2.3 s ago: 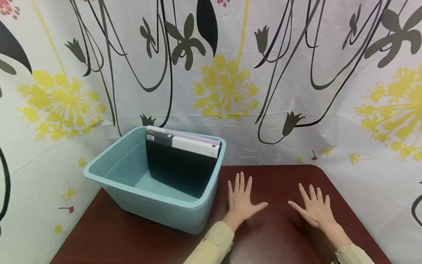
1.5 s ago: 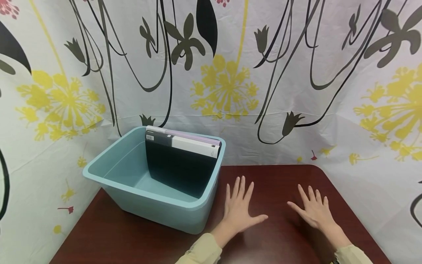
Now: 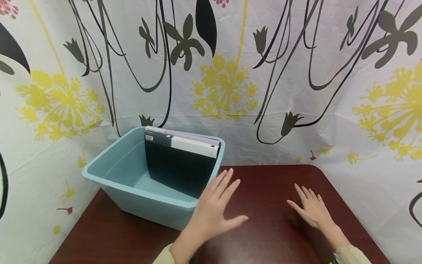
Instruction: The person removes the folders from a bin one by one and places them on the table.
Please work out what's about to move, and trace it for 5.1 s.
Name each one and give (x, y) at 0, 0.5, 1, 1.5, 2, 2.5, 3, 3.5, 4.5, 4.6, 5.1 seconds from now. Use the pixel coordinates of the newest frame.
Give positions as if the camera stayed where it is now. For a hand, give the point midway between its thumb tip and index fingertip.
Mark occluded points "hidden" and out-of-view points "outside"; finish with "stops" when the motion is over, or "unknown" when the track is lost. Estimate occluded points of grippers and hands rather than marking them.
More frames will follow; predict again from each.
left hand: (247, 198) (209, 189) (157, 184) (135, 183) (132, 184) (129, 187) unknown
right hand: (296, 193) (296, 192) (295, 191) (290, 185) (282, 178) (267, 169) (249, 155) (240, 149) (217, 144) (215, 145) (214, 149)

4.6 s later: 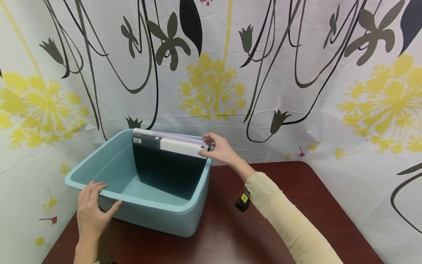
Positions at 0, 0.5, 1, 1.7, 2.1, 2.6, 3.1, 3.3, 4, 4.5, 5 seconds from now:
black folder with white spine label: (169, 166) (169, 166) (169, 166) (169, 166) (168, 167) (165, 169) (165, 168) (165, 168) (162, 141) (165, 119) (184, 101)
right hand: (205, 146) (203, 150) (204, 150) (204, 149) (194, 153) (187, 154) (187, 153) (188, 152) (197, 135) (212, 126) (235, 122)

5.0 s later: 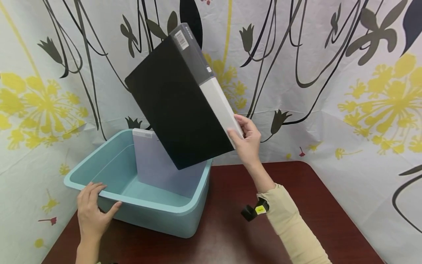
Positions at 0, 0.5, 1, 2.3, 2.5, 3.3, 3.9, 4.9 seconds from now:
black folder with white spine label: (184, 101) (207, 94) (235, 91) (265, 118) (265, 124) (264, 149) (260, 162) (250, 177)
right hand: (236, 122) (261, 124) (288, 128) (314, 154) (313, 158) (308, 175) (301, 183) (286, 190)

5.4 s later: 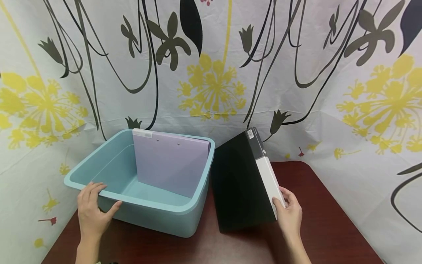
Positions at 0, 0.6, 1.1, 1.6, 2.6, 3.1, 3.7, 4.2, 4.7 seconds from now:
black folder with white spine label: (245, 183) (243, 188) (243, 190) (243, 192) (242, 195) stops
right hand: (281, 192) (278, 195) (279, 197) (278, 199) (277, 202) (277, 206) (277, 210) stops

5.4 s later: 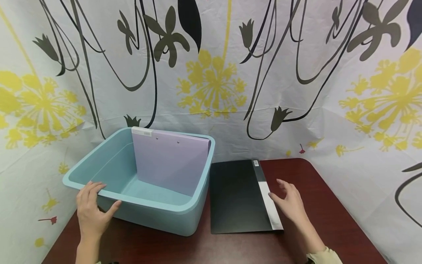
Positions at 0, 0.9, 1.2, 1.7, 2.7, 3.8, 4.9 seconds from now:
right hand: (277, 186) (255, 153) (249, 143) (238, 137) (211, 140) (199, 142) (196, 148)

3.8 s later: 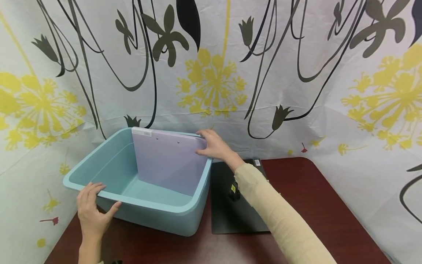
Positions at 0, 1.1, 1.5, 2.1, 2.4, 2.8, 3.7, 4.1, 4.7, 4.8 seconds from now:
lavender folder: (170, 161) (170, 162) (170, 163) (171, 159) (170, 153) (169, 138) (175, 116) (182, 107) (195, 92) (200, 89)
right hand: (199, 142) (196, 147) (195, 146) (196, 142) (199, 139) (205, 130) (221, 122) (231, 121) (250, 122) (255, 123)

